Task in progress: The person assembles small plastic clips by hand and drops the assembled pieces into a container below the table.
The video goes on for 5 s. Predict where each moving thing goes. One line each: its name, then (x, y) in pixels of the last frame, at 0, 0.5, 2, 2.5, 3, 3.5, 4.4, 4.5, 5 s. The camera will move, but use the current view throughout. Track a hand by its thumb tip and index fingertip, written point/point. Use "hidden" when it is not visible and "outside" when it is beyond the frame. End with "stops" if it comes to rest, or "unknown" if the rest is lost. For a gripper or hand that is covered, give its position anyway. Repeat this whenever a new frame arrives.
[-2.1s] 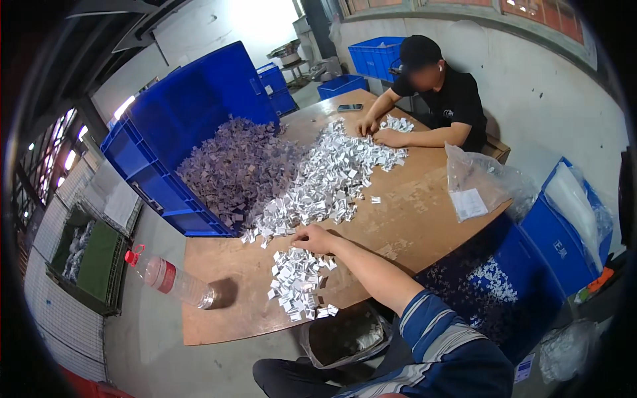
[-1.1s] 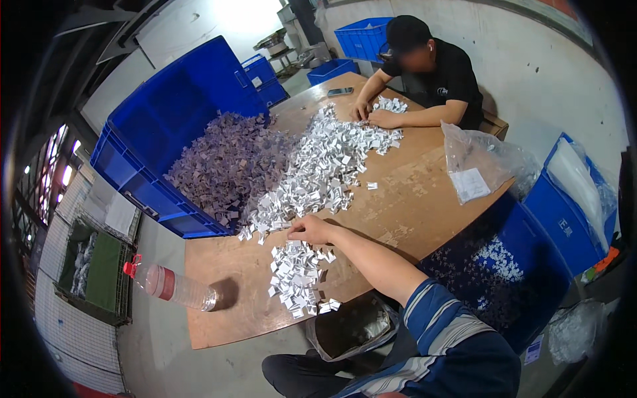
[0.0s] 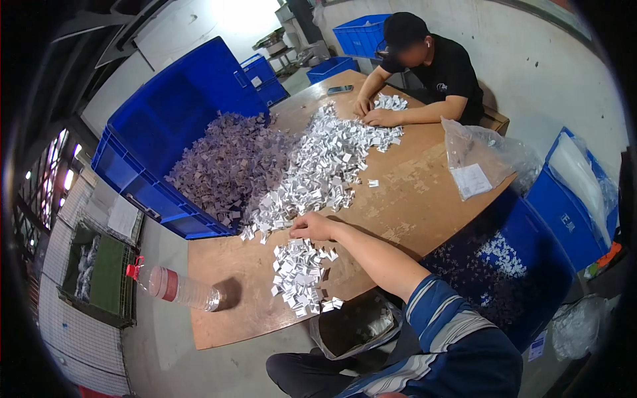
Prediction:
left hand: (341, 341)/(347, 346) (326, 344)/(323, 348) outside outside (269, 370)/(268, 370) (289, 277)/(264, 264) (295, 245)/(289, 241) stops
right hand: (293, 236)/(293, 236) (294, 235)/(294, 236) (330, 210)/(330, 218) (323, 212)/(323, 216) (308, 228)/(304, 221) (301, 234)/(296, 227) (308, 243)/(302, 233) stops

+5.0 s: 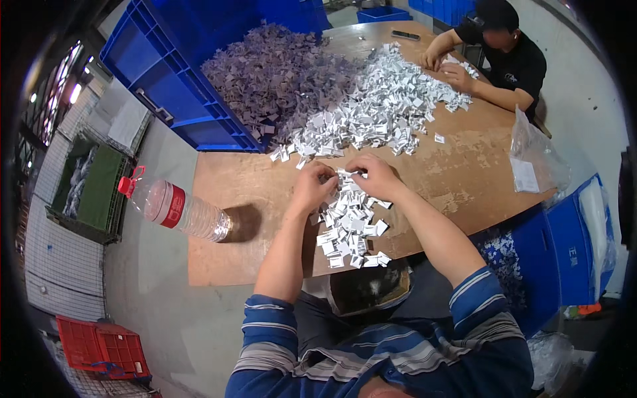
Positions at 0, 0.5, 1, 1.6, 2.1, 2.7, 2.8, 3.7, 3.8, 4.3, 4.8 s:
small pile of white plastic clips: (348, 221) (347, 218) (348, 219) (345, 215) (348, 215) (349, 217) (349, 218) (350, 215) (350, 215) (351, 216) (360, 210)
left hand: (333, 178)/(333, 178) (326, 171)/(328, 171) (329, 170)/(329, 169) (319, 177)/(319, 168) (341, 221)/(326, 192) (341, 220)/(327, 195) (341, 220)/(327, 195) (342, 220)/(327, 195) (342, 220)/(328, 195) (339, 218)/(327, 194) (342, 213)/(324, 188)
right hand: (355, 178)/(348, 170) (355, 178)/(346, 167) (349, 183)/(341, 169) (348, 180)/(339, 165) (345, 191)/(340, 168) unknown

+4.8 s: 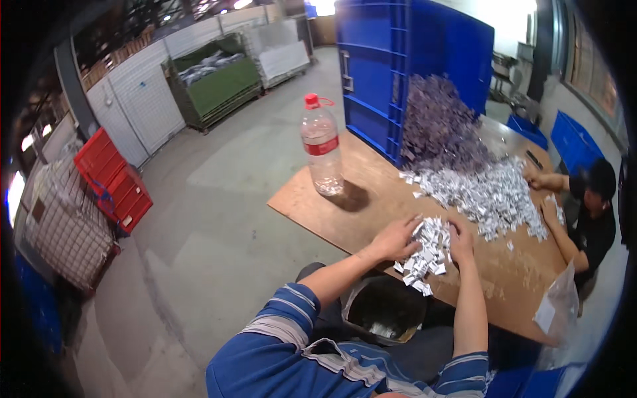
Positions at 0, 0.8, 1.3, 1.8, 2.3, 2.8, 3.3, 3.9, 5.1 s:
small pile of white plastic clips: (428, 253) (424, 252) (425, 250) (420, 249) (421, 255) (419, 257) (420, 252) (421, 251) (426, 234)
left hand: (417, 245)/(418, 219) (425, 227)/(427, 216) (414, 219)/(415, 212) (403, 256)/(407, 230) (400, 285)/(407, 259) (392, 288)/(403, 275) (389, 294)/(398, 283) (385, 300)/(395, 289) (424, 233)/(426, 219)
right hand: (448, 230)/(445, 220) (437, 230)/(439, 220) (442, 231)/(444, 220) (440, 262)/(448, 244) (420, 281)/(434, 263) (413, 294)/(420, 278) (412, 301)/(414, 286) (411, 304)/(412, 288) (427, 239)/(433, 220)

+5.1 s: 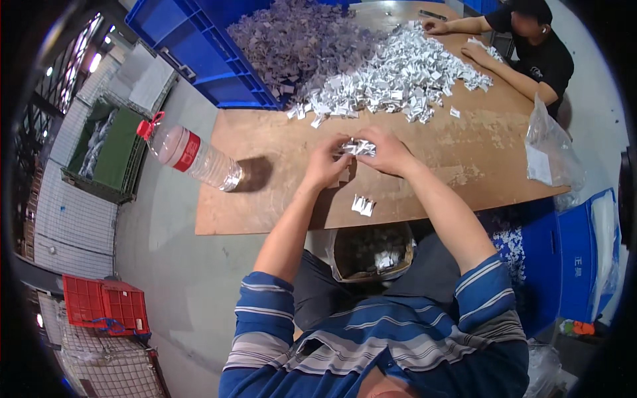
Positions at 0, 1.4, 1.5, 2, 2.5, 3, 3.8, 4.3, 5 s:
small pile of white plastic clips: (355, 155) (351, 157) (351, 154) (356, 158) (369, 197) (367, 241) hidden hidden hidden
left hand: (351, 156)/(346, 139) (333, 144)/(335, 132) (338, 147)/(342, 136) (348, 151)/(350, 146) (359, 194)/(360, 183) (357, 248)/(360, 240) (473, 326)/(505, 311) (522, 355)/(550, 339) (454, 388)/(481, 376)
right hand: (359, 161)/(354, 136) (371, 148)/(364, 130) (366, 151)/(359, 133) (360, 156)/(355, 143) (371, 196)/(368, 180) (372, 253)/(367, 238) (391, 148)/(392, 147) (398, 145)/(397, 147) (398, 150)/(399, 148)

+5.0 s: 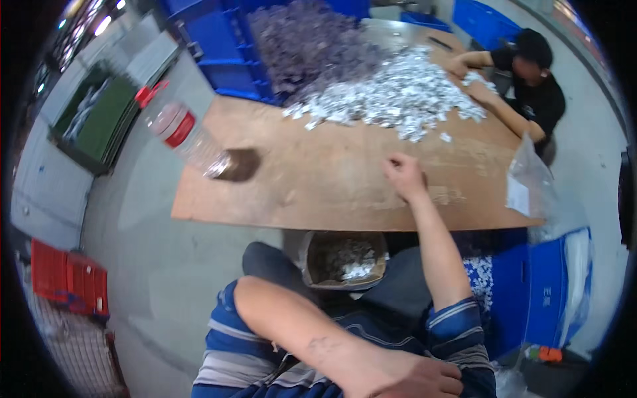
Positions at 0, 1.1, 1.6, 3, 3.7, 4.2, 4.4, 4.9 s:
large heap of white plastic clips: (393, 95) (393, 95) (394, 102) (393, 105) (384, 102) (390, 100) (387, 101) (388, 106)
left hand: (434, 393)/(459, 380) (313, 143)/(293, 116) (314, 89)/(288, 90) (336, 106)/(325, 106) (335, 162)/(319, 117) (372, 152)/(362, 115) (347, 127)/(333, 111) (285, 342)/(329, 345)
right hand: (385, 164)/(385, 163) (379, 165)/(378, 166) (354, 155)/(357, 156) (413, 110)/(427, 105) (377, 118)/(397, 95) (384, 119)/(396, 96) (388, 156)/(385, 140) (416, 358)/(404, 356)

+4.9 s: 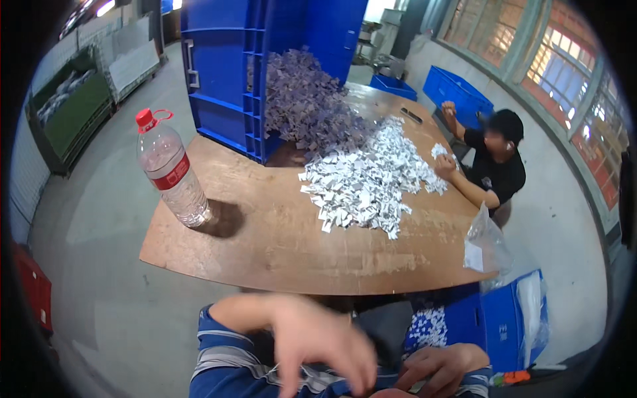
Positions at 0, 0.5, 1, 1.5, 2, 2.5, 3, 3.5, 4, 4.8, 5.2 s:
large heap of white plastic clips: (370, 181) (370, 181) (370, 181) (370, 181) (370, 181) (370, 181) (361, 168) (361, 175) stops
few white plastic clips: hidden hidden hidden hidden hidden hidden hidden (334, 221) (333, 223) (332, 225) (339, 240)
right hand: (406, 394)/(393, 395) outside outside (384, 394)/(385, 390) (405, 374)/(396, 370) (353, 234)/(381, 201) (342, 202)/(356, 172) (334, 228)/(342, 220) (323, 216)/(328, 218) (346, 226)/(347, 220) (353, 229)/(350, 223)

